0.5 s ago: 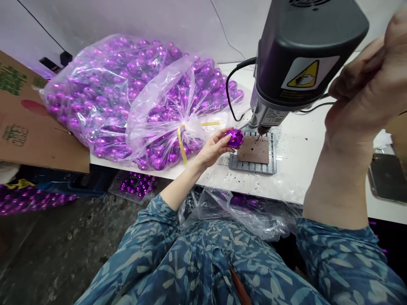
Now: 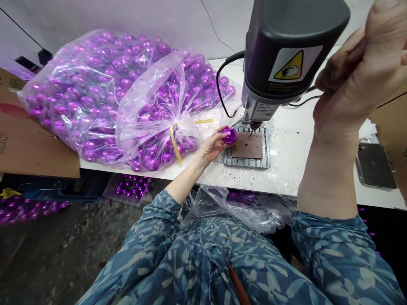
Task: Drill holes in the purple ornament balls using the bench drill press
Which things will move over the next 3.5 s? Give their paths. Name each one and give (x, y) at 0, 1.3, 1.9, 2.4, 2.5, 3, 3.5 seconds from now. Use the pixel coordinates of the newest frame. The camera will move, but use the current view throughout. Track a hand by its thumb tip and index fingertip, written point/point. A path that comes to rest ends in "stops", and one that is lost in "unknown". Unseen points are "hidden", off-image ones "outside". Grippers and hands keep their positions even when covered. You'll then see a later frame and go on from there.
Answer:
drill press lever with red knob: hidden (315, 88) (315, 89) (314, 89) (314, 90) (305, 103) (302, 107)
purple ornament ball: (230, 136) (246, 138) (248, 139) stops
left hand: (228, 134)/(226, 127) (250, 145)/(243, 131) (254, 150)/(249, 132) (254, 148)/(250, 134) stops
right hand: outside/(369, 51) (368, 0)/(360, 46) outside/(345, 42) (392, 0)/(349, 39) (379, 6)/(349, 51) (366, 72)/(333, 108) (333, 109)/(321, 129)

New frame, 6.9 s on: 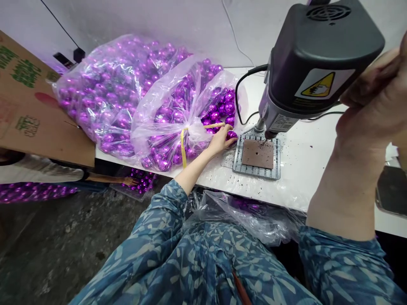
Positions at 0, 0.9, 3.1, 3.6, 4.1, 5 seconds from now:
drill press lever with red knob: hidden hidden hidden hidden (337, 102) (323, 122)
purple ornament ball: (231, 136) (245, 143) (258, 147) stops
left hand: (235, 139)/(234, 132) (247, 144)/(242, 135) (261, 155)/(257, 140) (266, 160)/(262, 144) (263, 157)/(258, 145) (263, 157)/(258, 145)
right hand: outside/(376, 74) outside/(402, 64) unknown

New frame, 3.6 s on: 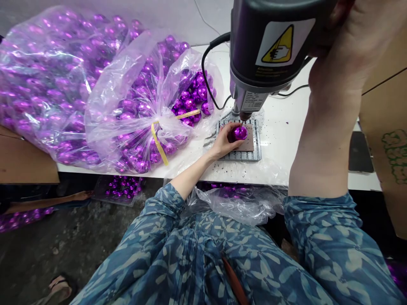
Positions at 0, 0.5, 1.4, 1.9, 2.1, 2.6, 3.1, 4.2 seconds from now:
drill press lever with red knob: hidden (305, 68) (292, 92) (288, 99) (295, 88) (303, 76) stops
purple ornament ball: (240, 133) (240, 133) (240, 133) (239, 133) (240, 133) (231, 198) hidden hidden
left hand: (247, 142)/(241, 126) (244, 139)/(238, 128) (244, 139)/(238, 127) (244, 139)/(238, 128) (245, 139)/(238, 128) (241, 191)/(237, 182) (212, 109)/(214, 100) (236, 132)/(229, 124)

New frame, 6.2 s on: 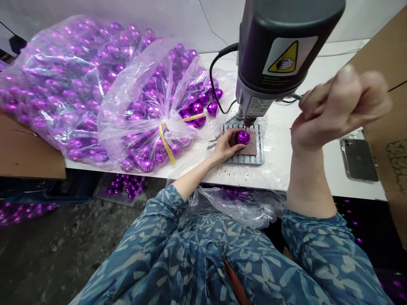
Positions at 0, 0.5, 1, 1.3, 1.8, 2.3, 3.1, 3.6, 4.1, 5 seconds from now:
drill press lever with red knob: (298, 97) (308, 83) (308, 84) (307, 84) (306, 85) (305, 85) (335, 49) stops
purple ornament ball: (244, 137) (233, 196) hidden hidden hidden hidden hidden hidden hidden hidden
purple ornament ball: hidden hidden hidden (213, 120) (238, 134) (219, 139) (250, 159) (278, 172) (264, 165) (262, 169)
left hand: (247, 146)/(241, 132) (245, 210)/(240, 196) (220, 109)/(219, 104) (214, 116)/(212, 116) (240, 139)/(234, 129) (220, 135)/(215, 131) (249, 167)/(244, 145) (284, 179)/(271, 160) (265, 157)/(261, 160) (259, 156)/(261, 163)
right hand: (347, 71)/(324, 113) outside/(356, 47) outside/(352, 58) outside/(350, 53) outside/(363, 47) outside/(359, 44) (273, 159)/(271, 153) (279, 174)/(280, 162) (276, 176)/(279, 159) (265, 178)/(270, 161)

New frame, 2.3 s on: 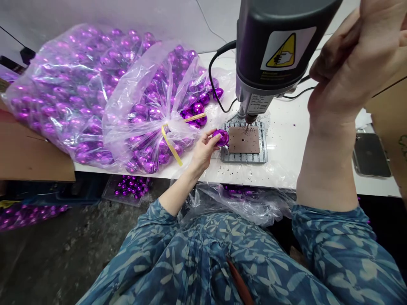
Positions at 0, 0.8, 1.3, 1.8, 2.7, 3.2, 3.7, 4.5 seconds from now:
drill press lever with red knob: (306, 79) (334, 41) stops
purple ornament ball: (221, 138) (251, 157) (281, 170) (266, 163) (264, 167) (262, 168) (252, 163) (252, 167)
left hand: (221, 134)/(216, 131) (251, 165)/(245, 143) (287, 176)/(273, 158) (267, 155)/(263, 158) (261, 153)/(263, 161) (272, 188)/(251, 160) (250, 158)/(246, 155) (251, 161)/(254, 161)
right hand: outside/(361, 32) (275, 157)/(273, 150) (283, 171)/(284, 159) (279, 173)/(282, 156) (268, 176)/(273, 158) (263, 177)/(265, 159) (257, 170)/(259, 155) (259, 179)/(263, 162)

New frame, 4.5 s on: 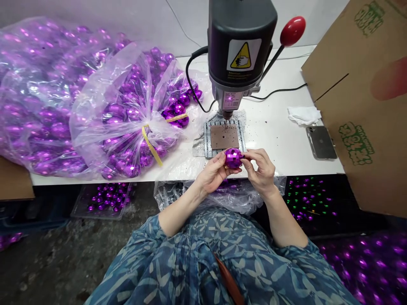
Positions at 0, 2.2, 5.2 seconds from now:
left hand: (231, 152)/(234, 154) (215, 159)/(209, 155) (194, 129)/(196, 120)

